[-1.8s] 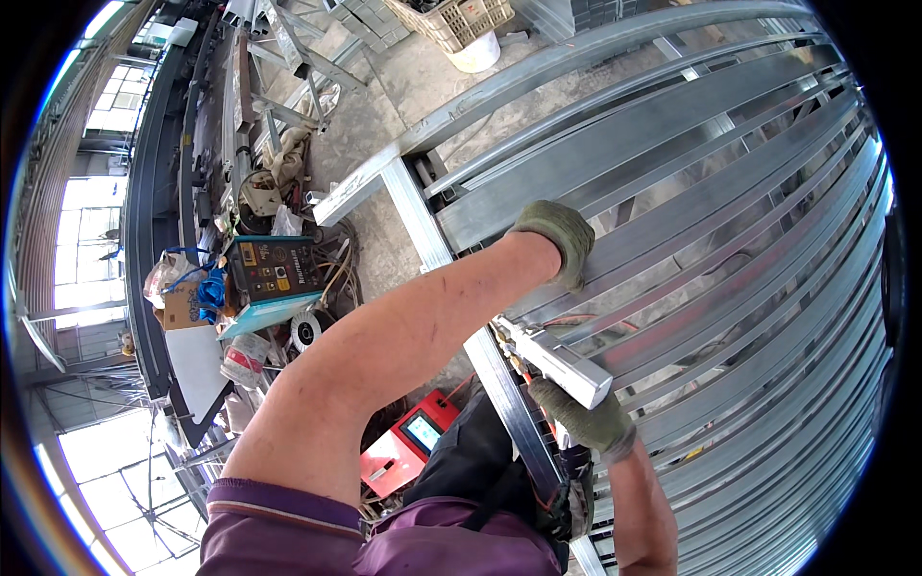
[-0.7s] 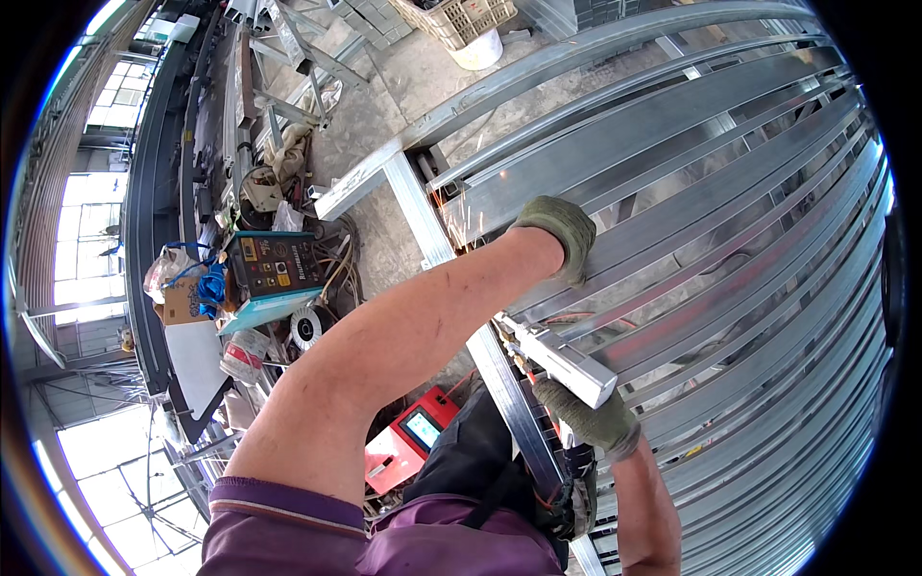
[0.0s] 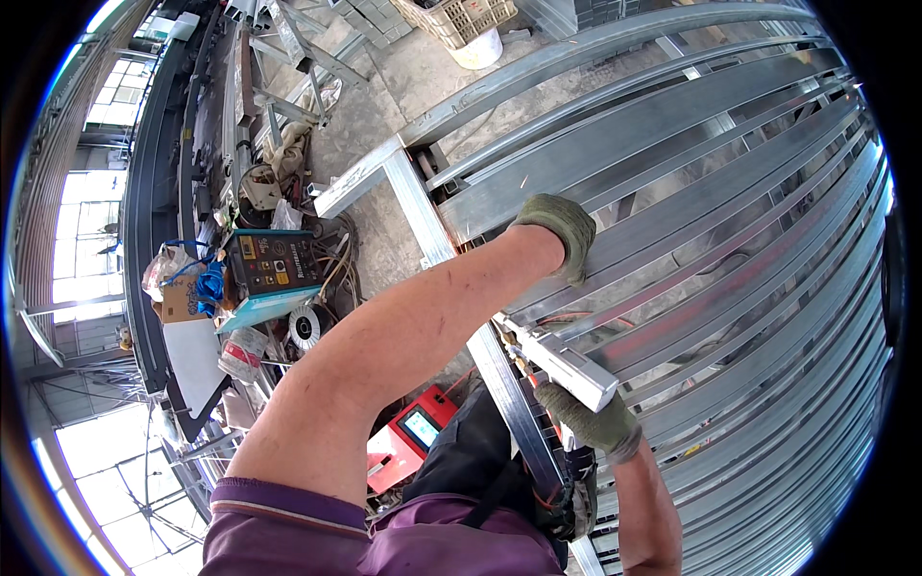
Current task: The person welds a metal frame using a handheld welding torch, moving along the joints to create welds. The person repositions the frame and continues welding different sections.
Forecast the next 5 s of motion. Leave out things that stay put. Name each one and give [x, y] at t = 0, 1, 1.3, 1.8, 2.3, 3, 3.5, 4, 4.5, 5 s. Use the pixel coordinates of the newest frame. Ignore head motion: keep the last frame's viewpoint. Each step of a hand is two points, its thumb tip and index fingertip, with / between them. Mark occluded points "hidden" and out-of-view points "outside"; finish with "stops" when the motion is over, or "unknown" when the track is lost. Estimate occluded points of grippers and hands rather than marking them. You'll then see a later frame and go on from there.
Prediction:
silver handheld welding torch: [569, 372] [571, 376] [571, 378] [572, 382] [575, 384] [576, 388] [577, 392] [579, 396] stops
right hand: [541, 399]/[541, 371] [542, 410]/[544, 374] [544, 411]/[544, 376] [546, 414]/[546, 382] [547, 417]/[546, 386] [550, 423]/[550, 393] [551, 423]/[548, 396] [552, 433]/[548, 408] [554, 428]/[552, 401] [554, 436]/[554, 405]

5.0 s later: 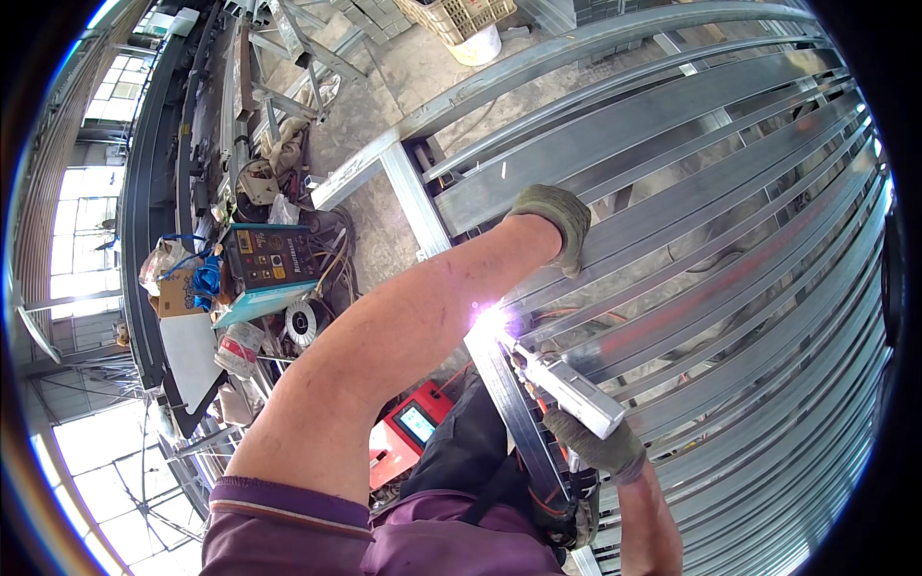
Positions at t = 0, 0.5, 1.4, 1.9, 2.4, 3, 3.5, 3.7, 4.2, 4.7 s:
silver handheld welding torch: [576, 396] [579, 401] [565, 355] [561, 355] [560, 356] [561, 362] [562, 367] [563, 369] [564, 375] [568, 380]
right hand: [550, 430]/[549, 399] [552, 430]/[551, 403] [536, 383]/[534, 362] [532, 387]/[532, 366] [532, 388]/[531, 366] [534, 394]/[533, 365] [536, 399]/[536, 368] [537, 402]/[538, 370] [539, 407]/[539, 374] [541, 412]/[541, 383]

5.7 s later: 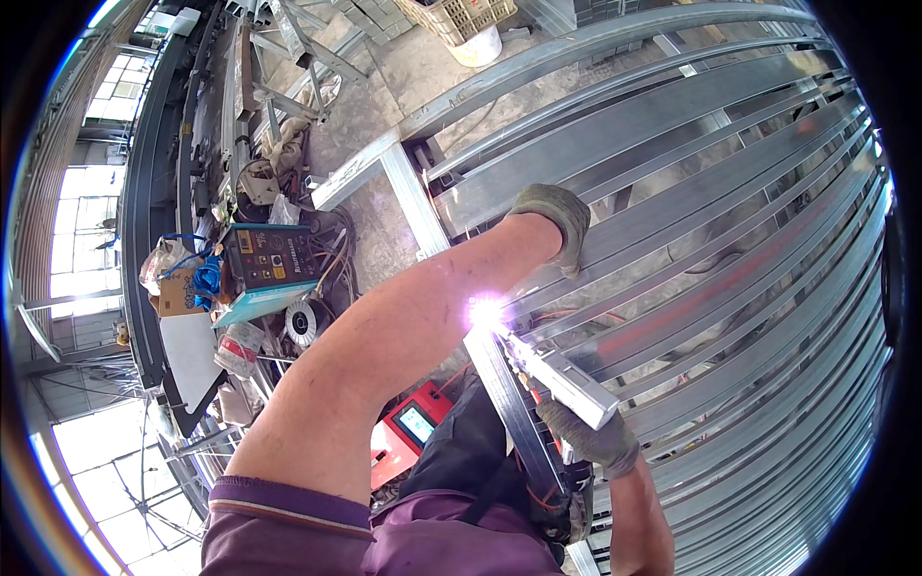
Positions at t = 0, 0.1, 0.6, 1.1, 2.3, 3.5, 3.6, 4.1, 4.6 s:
silver handheld welding torch: [571, 386] [571, 388] [573, 392] [575, 397] [568, 407] [553, 361] stops
right hand: [544, 422]/[542, 394] [544, 422]/[543, 393] [544, 423]/[545, 392] [546, 425]/[545, 396] [538, 435]/[542, 414] [522, 389]/[525, 361] [522, 390]/[525, 360] [523, 392]/[526, 362] [518, 392]/[527, 371]

